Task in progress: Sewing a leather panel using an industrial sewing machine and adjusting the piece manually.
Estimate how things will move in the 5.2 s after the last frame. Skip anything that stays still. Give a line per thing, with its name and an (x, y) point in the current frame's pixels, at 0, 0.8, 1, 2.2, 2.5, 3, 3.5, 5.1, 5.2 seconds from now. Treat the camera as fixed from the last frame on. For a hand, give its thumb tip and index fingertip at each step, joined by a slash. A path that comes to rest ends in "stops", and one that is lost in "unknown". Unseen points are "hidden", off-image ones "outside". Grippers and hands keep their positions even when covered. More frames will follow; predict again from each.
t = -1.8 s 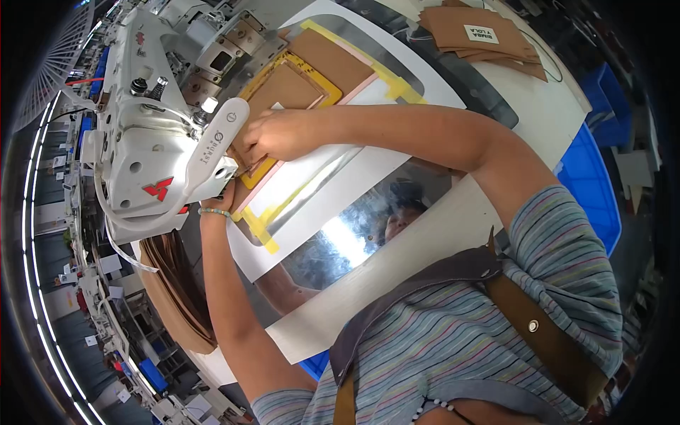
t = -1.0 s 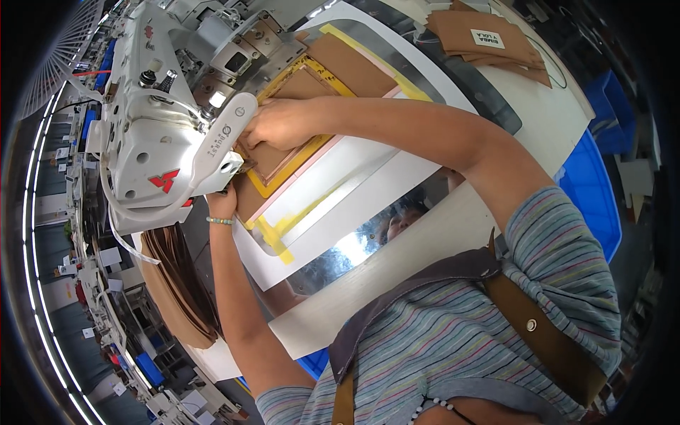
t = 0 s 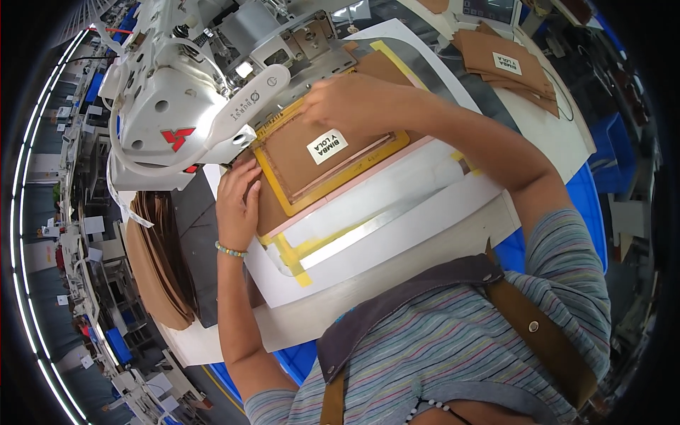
brown leather panel with labeled pocket: (324, 143) (319, 140) (315, 143) (304, 154) (301, 151) (295, 140) (290, 132) (265, 112) (265, 112)
left hand: (255, 183)/(257, 168) (282, 181)/(282, 155) (281, 182)/(278, 155) (336, 143)/(328, 116) (335, 138)/(325, 113) (328, 127)/(318, 109) (324, 143)/(319, 124) (300, 121)/(303, 99) (299, 120)/(302, 98)
right hand: (329, 130)/(315, 133) (357, 112)/(339, 99) (353, 109)/(336, 96) (334, 105)/(331, 102) (337, 106)/(332, 101) (373, 74)/(362, 72) (362, 130)/(347, 128) (350, 93)/(338, 86) (351, 92)/(338, 86)

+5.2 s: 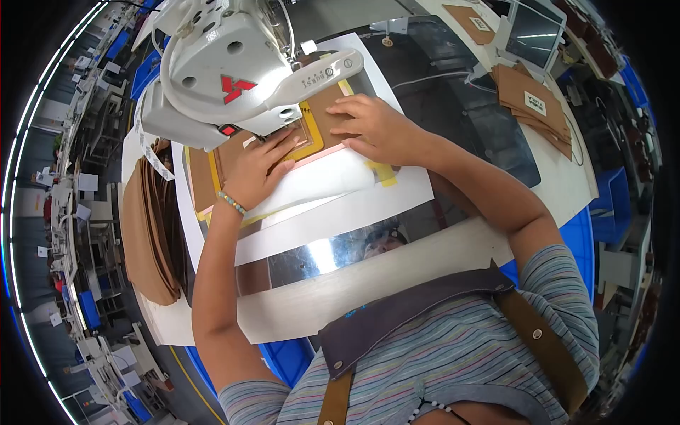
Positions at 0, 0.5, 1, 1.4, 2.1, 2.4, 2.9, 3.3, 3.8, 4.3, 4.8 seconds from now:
brown leather panel with labeled pocket: (260, 143) (262, 134) (260, 145) (271, 138) (335, 102) (335, 103) (163, 261) (221, 355) (278, 369) hidden hidden
thin white strip: hidden hidden hidden hidden hidden hidden hidden (352, 169) (376, 157) (402, 122) (341, 133)
left hand: (288, 163)/(297, 139) (257, 154)/(257, 140) (200, 177)/(190, 163) (216, 167)/(212, 155) (271, 134)/(265, 135) (258, 145)/(253, 150) (137, 318)/(125, 307) (229, 390)/(222, 391) (252, 402)/(246, 407) (236, 242)/(232, 225) (325, 197)/(310, 168)
right hand: (349, 144)/(337, 133) (348, 144)/(339, 136) (350, 136)/(338, 128) (412, 127)/(401, 116) (364, 163)/(360, 143) (364, 164)/(360, 147) (373, 147)/(372, 140) (380, 157)/(384, 151) (381, 151)/(380, 145) (369, 113)/(380, 111) (348, 135)/(351, 135)

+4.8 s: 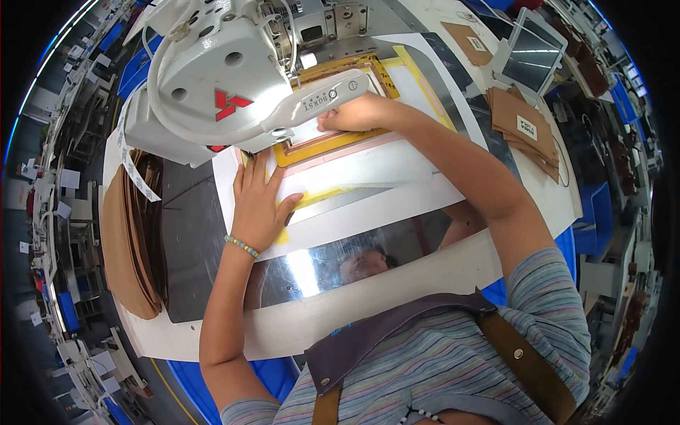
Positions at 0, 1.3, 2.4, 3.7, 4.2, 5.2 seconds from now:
plain brown leather panel: hidden hidden hidden (112, 260) (145, 216) (213, 198)
thin white strip: (317, 125) (343, 91) hidden hidden hidden hidden
right hand: (324, 128)/(326, 128) (380, 108)/(382, 113) (429, 95)/(417, 88) (431, 95)/(419, 90) (386, 170)/(369, 165) (296, 193)/(294, 193)

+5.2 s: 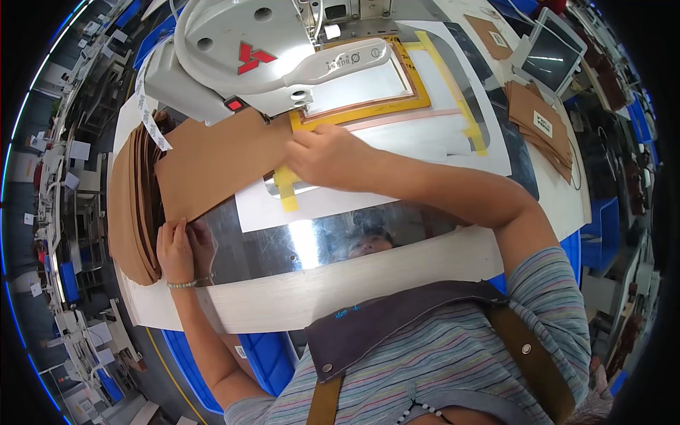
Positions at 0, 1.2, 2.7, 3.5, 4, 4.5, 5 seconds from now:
plain brown leather panel: (223, 161) (360, 88) stops
left hand: (181, 229)/(180, 219) (275, 168)/(272, 142) (269, 165)/(268, 146) (257, 146)/(257, 127) (257, 156)/(253, 130) (255, 159)/(254, 138) (257, 153)/(259, 131)
right hand: (308, 161)/(307, 161) (450, 131)/(451, 107) (473, 212)/(462, 195) (412, 291)/(403, 280) (384, 257)/(383, 243) (393, 274)/(395, 259) (432, 267)/(448, 242)

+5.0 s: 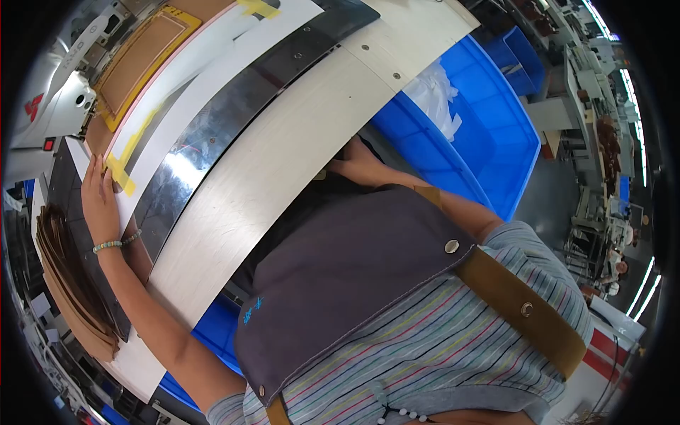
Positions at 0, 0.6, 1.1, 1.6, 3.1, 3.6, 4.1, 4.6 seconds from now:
brown pocket piece with white label: outside outside outside outside outside outside outside (146, 66)
left hand: (106, 172)/(100, 155) (104, 172)/(99, 155) (102, 174)/(97, 155) (101, 174)/(96, 157) (105, 178)/(98, 160) (107, 182)/(98, 163) (94, 180)/(87, 162) (103, 132)/(102, 127)
right hand: (321, 159)/(324, 126) (314, 160)/(312, 134) (335, 179)/(323, 166) (330, 179)/(317, 169) (314, 179)/(291, 166) outside outside (138, 55)/(138, 61)

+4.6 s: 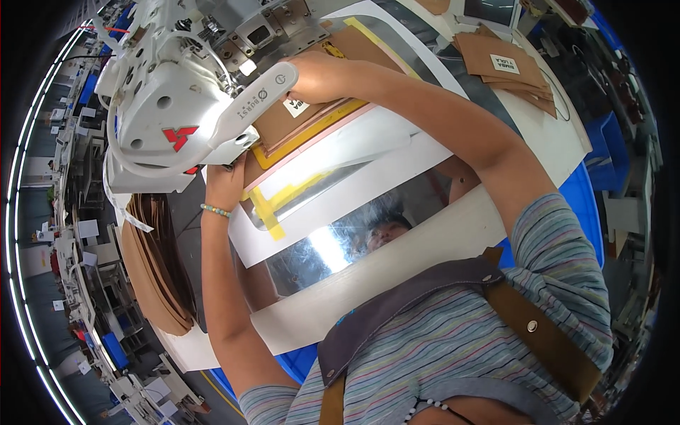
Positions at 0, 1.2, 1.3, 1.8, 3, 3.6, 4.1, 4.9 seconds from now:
plain brown leather panel: (313, 106) (313, 106) (313, 106) (313, 106) (322, 139) (329, 142) (325, 140) (309, 152)
brown pocket piece with white label: (297, 101) (299, 100) (295, 98) (303, 94) (324, 136) (328, 142) (326, 142) (309, 153)
left hand: (242, 154)/(239, 145) (246, 136)/(247, 118) (242, 145)/(238, 131) (243, 138)/(237, 121) (243, 171)/(241, 164) (293, 182)/(290, 161) (303, 180)/(298, 151) (318, 171)/(311, 147)
right hand: (293, 90)/(291, 95) (290, 136)/(270, 152) (288, 133)/(269, 149) (288, 131)/(271, 142) (293, 140)/(278, 146) (373, 110)/(354, 101) (373, 113)/(356, 103) (355, 118)/(345, 112)

